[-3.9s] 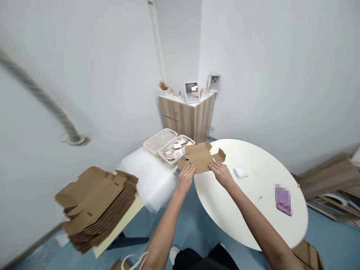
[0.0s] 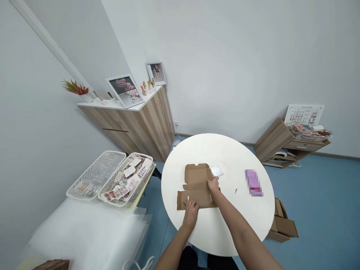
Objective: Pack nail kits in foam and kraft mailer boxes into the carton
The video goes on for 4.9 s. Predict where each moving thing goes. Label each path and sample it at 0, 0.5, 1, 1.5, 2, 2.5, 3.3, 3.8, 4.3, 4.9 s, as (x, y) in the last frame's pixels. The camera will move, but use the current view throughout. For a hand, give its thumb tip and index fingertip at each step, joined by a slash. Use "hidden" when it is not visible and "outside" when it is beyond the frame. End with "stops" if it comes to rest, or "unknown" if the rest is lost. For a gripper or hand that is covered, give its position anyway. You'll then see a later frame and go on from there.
kraft mailer box: (197, 191) (199, 197) (202, 198) stops
left hand: (195, 206)/(199, 210) (201, 209)/(202, 210) (204, 215)/(203, 191) stops
right hand: (209, 180)/(212, 177) (209, 185)/(209, 185) (225, 191)/(224, 188) (219, 207)/(221, 203) (214, 205)/(215, 204) (211, 206)/(213, 195) (211, 221)/(204, 192) stops

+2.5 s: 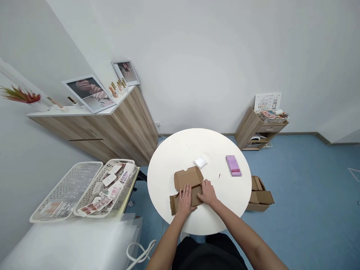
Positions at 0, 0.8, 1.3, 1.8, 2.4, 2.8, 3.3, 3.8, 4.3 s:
kraft mailer box: (190, 190) (188, 192) (189, 191) (189, 190) (189, 190) (186, 183) (183, 173) (183, 173) (190, 176)
foam-wrapped nail kit: (200, 163) (200, 163) (200, 163) (200, 163) (200, 163) (200, 163) (199, 162) (198, 163) (197, 177)
right hand: (199, 195)/(200, 185) (200, 208)/(191, 185) (201, 208)/(191, 185) (200, 208)/(191, 185) (200, 208)/(190, 185) (196, 201)/(187, 181) (201, 161)/(202, 158) (201, 164)/(202, 162) (201, 179)/(201, 176)

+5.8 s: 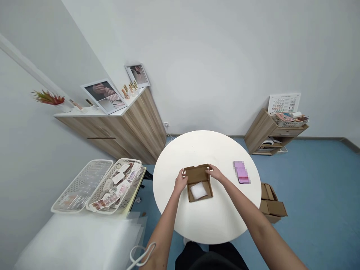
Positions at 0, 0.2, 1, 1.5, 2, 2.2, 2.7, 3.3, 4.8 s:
kraft mailer box: (199, 184) (200, 190) (202, 201) (201, 197) (200, 197) (200, 195) (198, 191) (199, 195) (309, 197)
left hand: (187, 176)/(184, 169) (188, 183)/(189, 176) (194, 213)/(190, 199) (189, 202)/(188, 195) (188, 189)/(187, 192) (189, 186)/(187, 190) (187, 191)/(188, 182) (188, 199)/(189, 187) (275, 195)/(271, 191)
right hand: (207, 171)/(205, 168) (211, 178)/(207, 175) (216, 210)/(211, 196) (215, 198)/(211, 188) (210, 188)/(208, 190) (210, 186)/(207, 187) (211, 187)/(206, 180) (210, 196)/(206, 186) (295, 202)/(294, 204)

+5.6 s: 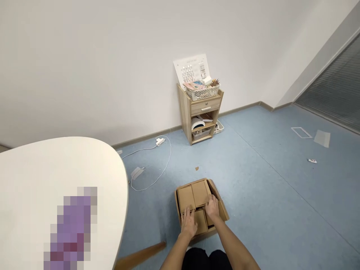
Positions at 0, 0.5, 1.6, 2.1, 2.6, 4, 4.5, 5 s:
kraft mailer box: (201, 194) (198, 220) hidden hidden hidden hidden hidden hidden
left hand: (193, 225)/(193, 210) outside/(178, 256) unknown

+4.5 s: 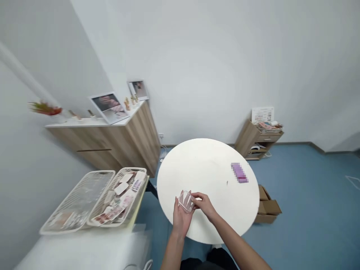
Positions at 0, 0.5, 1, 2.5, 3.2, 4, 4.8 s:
clear plastic hinged case: (186, 200) (221, 200) (218, 193) (207, 200) (201, 206) hidden (204, 199)
card of pink press-on nails: hidden hidden hidden hidden hidden (130, 197) (195, 200)
left hand: (177, 197)/(185, 191) (211, 197)/(216, 196) (212, 194)/(209, 191) (195, 203)/(192, 201) (128, 236)/(121, 224) (126, 238)/(121, 223) (195, 197)/(192, 194)
right hand: (191, 198)/(190, 197) (214, 203)/(210, 196) (217, 197)/(210, 190) (216, 197)/(215, 197) (141, 206)/(138, 201) (128, 204)/(129, 207) (213, 198)/(208, 194)

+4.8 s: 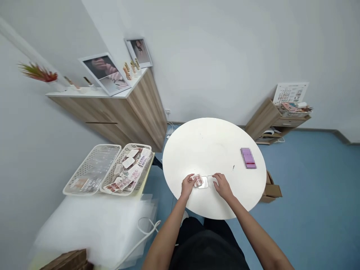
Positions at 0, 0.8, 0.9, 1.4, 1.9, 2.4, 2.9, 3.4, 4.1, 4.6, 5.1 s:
clear plastic hinged case: (206, 181) (211, 180) (210, 181) (211, 177) (211, 178) (211, 179) (208, 176) (206, 168) (203, 172) stops
card of pink press-on nails: (197, 181) (204, 181) (204, 181) (210, 180) (211, 179) (211, 179) (208, 176) (206, 168) (203, 172) stops
white foam sheet: hidden hidden hidden hidden hidden hidden hidden hidden (108, 227) (98, 231) (113, 217)
left hand: (198, 178)/(195, 175) (201, 181)/(199, 175) (200, 182)/(198, 177) (207, 187)/(202, 179) (206, 191)/(209, 178) (206, 196)/(211, 183) (201, 193)/(202, 180) (180, 194)/(179, 183) (125, 236)/(115, 231) (112, 239)/(115, 228) (166, 203)/(169, 193)
right hand: (216, 181)/(211, 177) (220, 182)/(219, 178) (220, 182)/(219, 178) (218, 169)/(214, 166) (214, 185)/(209, 180) (216, 192)/(210, 183) (212, 180)/(209, 171) (208, 170)/(207, 163) (148, 213)/(141, 211) (128, 218)/(130, 212) (155, 192)/(156, 187)

